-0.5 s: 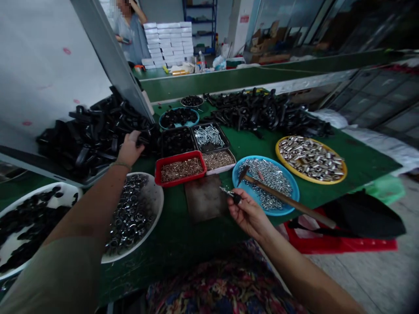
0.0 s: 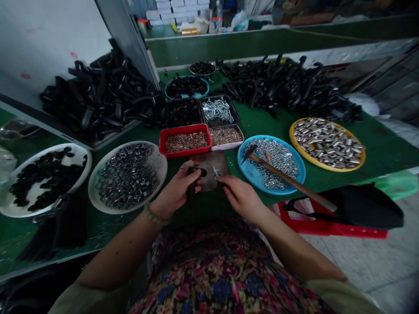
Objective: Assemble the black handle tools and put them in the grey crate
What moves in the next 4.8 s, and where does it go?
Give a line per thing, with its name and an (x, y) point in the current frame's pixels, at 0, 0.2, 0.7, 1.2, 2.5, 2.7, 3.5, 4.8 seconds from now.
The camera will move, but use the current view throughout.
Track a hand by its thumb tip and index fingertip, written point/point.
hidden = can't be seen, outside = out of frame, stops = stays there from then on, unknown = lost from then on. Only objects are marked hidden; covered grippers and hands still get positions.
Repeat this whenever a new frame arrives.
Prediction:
wooden-handled hammer: (285, 178) (285, 178) (285, 178) (285, 178) (285, 178) (285, 178) (249, 179) (276, 174)
black knob with screw: (218, 179) (218, 186) (226, 193) (213, 179) (214, 178) (213, 178) (215, 178) hidden
black curved handle: (193, 181) (201, 182) (211, 185) (204, 174) (212, 173) (212, 173) (212, 172) (207, 164)
left hand: (202, 172)/(198, 165) (213, 176)/(207, 168) (225, 196)/(217, 175) (213, 182)/(207, 155) (213, 183)/(211, 164) (213, 182)/(211, 163) (213, 181)/(211, 163) (213, 151)/(207, 148)
right hand: (225, 189)/(215, 182) (225, 191)/(217, 185) (229, 195)/(225, 181) (215, 175)/(219, 173) (217, 165)/(217, 167) (218, 169)/(216, 166) (233, 172)/(228, 164) (272, 146)/(273, 141)

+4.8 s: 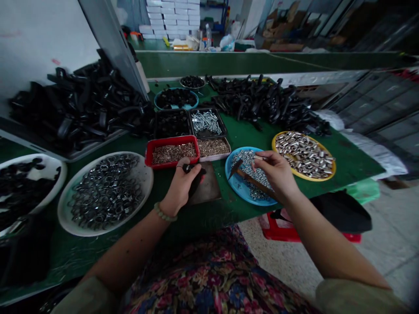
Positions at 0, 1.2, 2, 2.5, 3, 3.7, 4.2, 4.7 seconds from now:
black knob with screw: hidden (201, 170) hidden hidden hidden hidden hidden (197, 194)
black curved handle: (194, 177) (190, 170) (189, 167) (191, 163) (185, 170) (197, 184) (187, 185) (187, 189)
black hooked handle: hidden hidden hidden (223, 101) (241, 115) (229, 209) (207, 181) (198, 175)
left hand: (200, 164)/(194, 161) (198, 173)/(191, 159) (197, 168)/(188, 150) (191, 146)/(193, 146) (179, 146)/(183, 147) (198, 192)/(201, 186) (190, 186)/(191, 172) (178, 156)/(183, 154)
right hand: (255, 160)/(257, 154) (202, 162)/(204, 160) (198, 162)/(199, 159) (223, 110)/(225, 107) (242, 106)/(246, 104) (199, 177)/(206, 190) (200, 159)/(195, 170) (188, 150)/(187, 151)

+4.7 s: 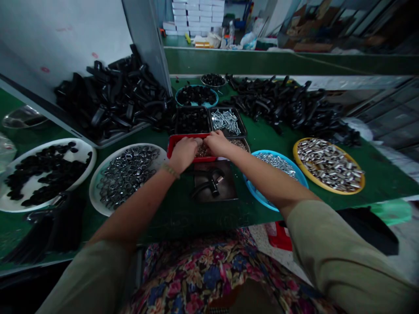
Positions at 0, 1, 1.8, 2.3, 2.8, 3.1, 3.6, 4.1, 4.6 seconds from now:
wooden-handled hammer: (284, 194) (284, 194) (294, 202) (261, 202) (283, 206) (278, 196) stops
black curved handle: (204, 187) (204, 187) (209, 186) (208, 187) (209, 184) (209, 180) (205, 182) stops
black hooked handle: (217, 174) (218, 174) (219, 176) (216, 175) (217, 173) (217, 189) stops
left hand: (200, 154)/(203, 152) (210, 164)/(210, 153) (212, 176)/(220, 170) (207, 190)/(211, 176) (207, 189)/(215, 180) (210, 182)/(212, 183) (230, 144)/(229, 147) (230, 141)/(232, 140) (213, 162)/(215, 162)
right hand: (208, 149)/(207, 149) (226, 174)/(226, 176) (264, 185)/(264, 179) (239, 182)/(234, 173) (262, 185)/(261, 174) (242, 156)/(242, 153) (236, 147)/(235, 147) stops

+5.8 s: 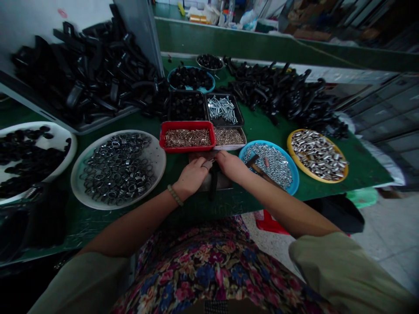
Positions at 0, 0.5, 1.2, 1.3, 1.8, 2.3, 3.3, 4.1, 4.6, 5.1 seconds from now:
wooden-handled hammer: (278, 186) (284, 191) (248, 183) (251, 183) (264, 185) (268, 187) (256, 193) (268, 191) (274, 190) (274, 190)
black curved handle: (203, 173) (207, 172) (207, 173) (205, 175) (203, 174) (203, 174) (206, 176) (201, 176) (204, 177) (217, 192)
black hooked handle: (213, 179) (216, 178) (216, 179) (217, 179) (217, 179) (217, 179) (217, 182) (215, 179) (218, 175) (234, 189)
small black cap: hidden hidden hidden hidden hidden hidden hidden hidden (9, 131) (188, 172)
left hand: (207, 170)/(209, 168) (209, 179)/(211, 173) (207, 179)/(209, 169) (206, 164)/(206, 154) (226, 133)/(225, 135) (227, 145)/(226, 146) (208, 184)/(210, 169) (44, 127)/(54, 132) (1, 116)/(17, 125) (188, 175)/(188, 169)
right hand: (218, 160)/(215, 159) (269, 187)/(267, 176) (239, 175)/(235, 160) (242, 179)/(237, 161) (258, 179)/(256, 165) (258, 179)/(255, 168) (246, 190)/(242, 171) unknown

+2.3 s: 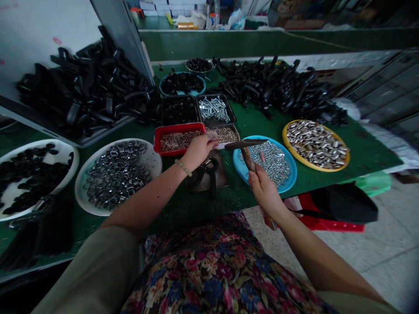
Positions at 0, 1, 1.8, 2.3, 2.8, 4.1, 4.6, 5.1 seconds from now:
wooden-handled hammer: (257, 179) (247, 186) (268, 184) (279, 183) stops
black curved handle: (199, 174) (200, 175) (197, 176) (199, 177) (208, 189) (72, 203) (40, 227) hidden
black hooked handle: (213, 178) (212, 180) (210, 177) (213, 173) (224, 185) (74, 186) (45, 214) hidden
small black cap: hidden hidden hidden (15, 151) (178, 172) hidden hidden hidden
left hand: (217, 143)/(217, 144) (203, 182)/(204, 168) (45, 145)/(55, 148) (8, 139)/(22, 146) (179, 176)/(179, 169) (71, 201)/(70, 194) (29, 235)/(24, 235) unknown
right hand: (250, 173)/(247, 162) (238, 184)/(234, 167) unknown

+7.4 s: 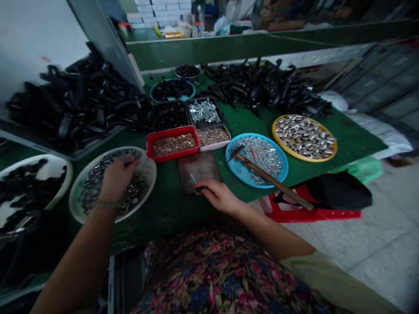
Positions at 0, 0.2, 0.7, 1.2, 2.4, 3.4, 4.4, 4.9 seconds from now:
black knob with screw: (197, 185) (199, 184) (266, 168) (264, 172) (228, 173) (218, 170) (217, 196) (217, 186)
small metal bracket ring: (133, 162) (195, 180) (264, 166) (262, 169) (224, 171) (215, 168) (215, 194) (214, 184)
black curved handle: hidden hidden hidden hidden hidden (171, 144) (204, 185) (203, 180)
left hand: (147, 162)/(146, 163) (196, 183)/(191, 169) (249, 162)/(251, 160) (249, 162)/(249, 163) (218, 162)/(225, 148) (172, 124)/(169, 120) (213, 194)/(211, 179) (213, 185)/(207, 168)
right hand: (202, 191)/(195, 189) (210, 195)/(198, 190) (269, 172)/(265, 166) (266, 175)/(263, 169) (231, 173)/(229, 167) (224, 174)/(217, 169) (221, 198)/(215, 192) (219, 187)/(217, 178)

